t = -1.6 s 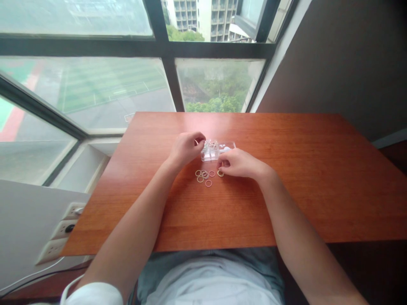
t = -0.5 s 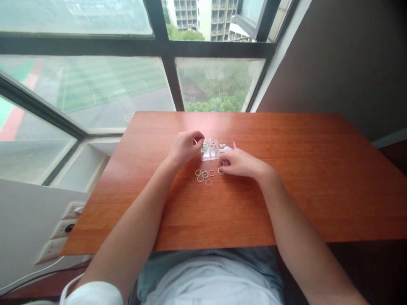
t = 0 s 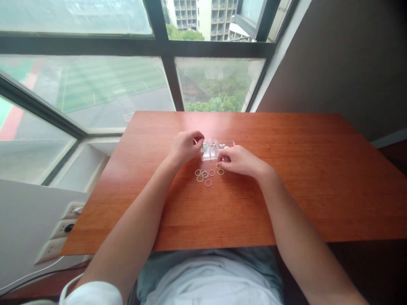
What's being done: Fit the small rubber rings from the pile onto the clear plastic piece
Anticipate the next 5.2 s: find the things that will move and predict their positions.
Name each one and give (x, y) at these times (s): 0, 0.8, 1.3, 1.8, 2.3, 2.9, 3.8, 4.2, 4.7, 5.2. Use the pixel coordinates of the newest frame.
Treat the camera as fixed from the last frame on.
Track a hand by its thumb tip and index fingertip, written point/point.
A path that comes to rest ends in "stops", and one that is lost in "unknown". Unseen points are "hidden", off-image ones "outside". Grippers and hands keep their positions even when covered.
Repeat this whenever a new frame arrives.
yellow rubber ring: (219, 165) (219, 146) (217, 146) (206, 144) hidden hidden hidden hidden hidden hidden
yellow rubber ring: (221, 172) (221, 172) (221, 172) (221, 172) (221, 172) (221, 169) (220, 148) stops
left hand: (201, 141)/(204, 141) (215, 145)/(216, 147) (216, 147)/(216, 150) (205, 144)/(206, 145) (203, 142)/(203, 144) (203, 142)/(204, 144) (205, 144)/(206, 146) (213, 145)/(211, 149) (214, 150)/(219, 151) (214, 149)/(218, 150)
right hand: (223, 164)/(221, 165) (223, 146)/(223, 146) (221, 148)/(220, 148) (222, 150)/(219, 150) (224, 168)/(222, 171) (225, 166)/(223, 169) (222, 148)/(220, 147) stops

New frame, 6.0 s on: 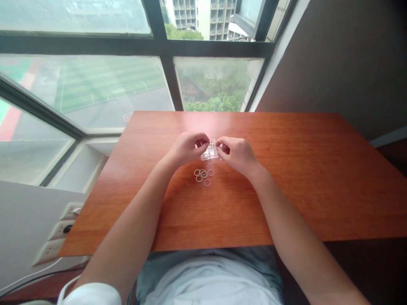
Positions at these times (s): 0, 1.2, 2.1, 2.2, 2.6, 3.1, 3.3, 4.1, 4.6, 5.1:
yellow rubber ring: (203, 173) (203, 173) (203, 173) (203, 173) (203, 173) (203, 173) (203, 173) (204, 173) (209, 153) (213, 147)
left hand: (208, 146)/(210, 147) (204, 153)/(212, 152) (206, 155)/(209, 157) (206, 155)/(209, 157) (203, 154)/(208, 155) (202, 151)/(204, 153) (203, 145)/(202, 149) (201, 143)/(202, 146) (204, 145)/(206, 147) (213, 148)/(214, 150)
right hand: (220, 149)/(216, 148) (221, 150)/(217, 149) (219, 156)/(216, 157) (219, 156)/(216, 158) (219, 156)/(216, 158) (220, 155)/(217, 157) (217, 156)/(213, 157) (209, 173)/(208, 177) (211, 153)/(211, 155) (214, 150)/(212, 151)

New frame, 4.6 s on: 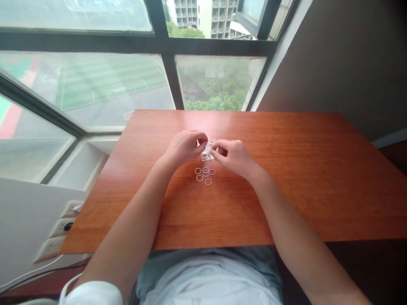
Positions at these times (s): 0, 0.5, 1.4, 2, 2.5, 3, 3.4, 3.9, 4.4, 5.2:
yellow rubber ring: (210, 152) (215, 146) (215, 144) (215, 144) (214, 143) (204, 145) hidden hidden hidden hidden
yellow rubber ring: (200, 178) (200, 178) (200, 178) (200, 178) (200, 178) (200, 178) (200, 178) (199, 178) (201, 170) (215, 141)
left hand: (205, 144)/(207, 146) (214, 147)/(216, 149) (214, 149)/(215, 150) (213, 149)/(215, 150) (213, 147)/(214, 149) (201, 146)/(203, 147) (198, 144)/(201, 145) (197, 141)/(200, 143) (198, 142)/(203, 142) (217, 143)/(218, 144)
right hand: (213, 152)/(212, 154) (215, 149)/(214, 150) (217, 147)/(215, 146) (217, 147)/(215, 146) (216, 147)/(213, 144) (222, 144)/(219, 142) (220, 148)/(215, 146) (205, 180)/(204, 184) (207, 172)/(204, 175) (217, 145)/(214, 143)

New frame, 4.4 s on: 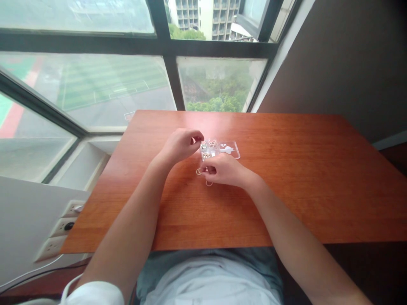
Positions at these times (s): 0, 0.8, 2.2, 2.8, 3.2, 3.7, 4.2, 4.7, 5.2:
yellow rubber ring: (202, 170) (216, 142) hidden hidden hidden hidden hidden hidden hidden
yellow rubber ring: (198, 171) (198, 171) (198, 171) (198, 171) (198, 171) (198, 171) (199, 172) (206, 155) (214, 147)
left hand: (199, 143)/(204, 143) (218, 144)/(219, 145) (206, 148)/(209, 149) (207, 150)/(210, 151) (207, 149)/(210, 151) (205, 146)/(207, 147) (204, 145)/(206, 146) (206, 144)/(208, 145) (213, 149)/(214, 148)
right hand: (208, 173)/(205, 176) (218, 146)/(215, 144) (220, 160)/(218, 158) (221, 161)/(218, 160) (219, 158)/(218, 158) (211, 159)/(208, 159) (203, 172)/(203, 175) (208, 160)/(207, 161) (213, 148)/(215, 149)

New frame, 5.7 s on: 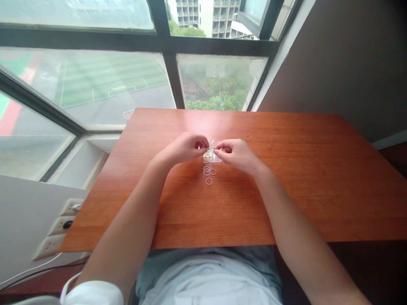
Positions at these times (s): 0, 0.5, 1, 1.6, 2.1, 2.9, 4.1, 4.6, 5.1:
purple rubber ring: (207, 169) (207, 169) (207, 172) (212, 155) (215, 146) (216, 145) hidden hidden hidden
purple rubber ring: (207, 172) (207, 172) (207, 172) (207, 172) (207, 172) (207, 172) (208, 175) (206, 173) (209, 159)
left hand: (206, 150)/(208, 153) (203, 150)/(206, 151) (200, 147)/(204, 147) (204, 147)/(208, 148) (213, 146)/(215, 149) (213, 150)/(215, 152) (204, 144)/(209, 145) stops
right hand: (215, 153)/(214, 155) (219, 162)/(217, 168) (211, 174)/(209, 176) (214, 157)/(213, 158) (217, 150)/(216, 150) (219, 147)/(216, 147) (214, 175)/(210, 178) (213, 174)/(209, 177) (214, 162)/(210, 163)

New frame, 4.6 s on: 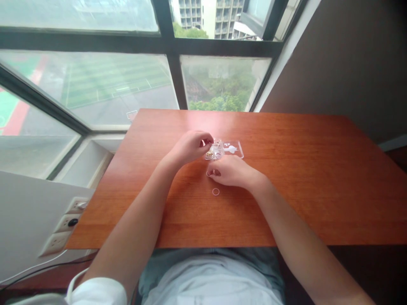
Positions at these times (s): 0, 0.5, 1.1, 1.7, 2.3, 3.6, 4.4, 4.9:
purple rubber ring: (209, 174) (212, 159) (222, 143) hidden hidden hidden hidden hidden
pink rubber ring: (217, 172) (217, 172) (217, 172) (217, 172) (217, 172) (219, 147) (222, 143) hidden
left hand: (209, 146)/(213, 147) (209, 146)/(213, 147) (217, 147)/(222, 147) (216, 145)/(218, 147) (215, 146)/(218, 147) (213, 146)/(217, 147) (219, 146)/(221, 149) (217, 143)/(217, 145)
right hand: (216, 174)/(211, 177) (217, 163)/(212, 163) (224, 148)/(222, 147) (233, 140)/(230, 140) (235, 139)/(232, 140) (222, 150)/(220, 149) (225, 145)/(224, 143) (230, 141)/(229, 141)

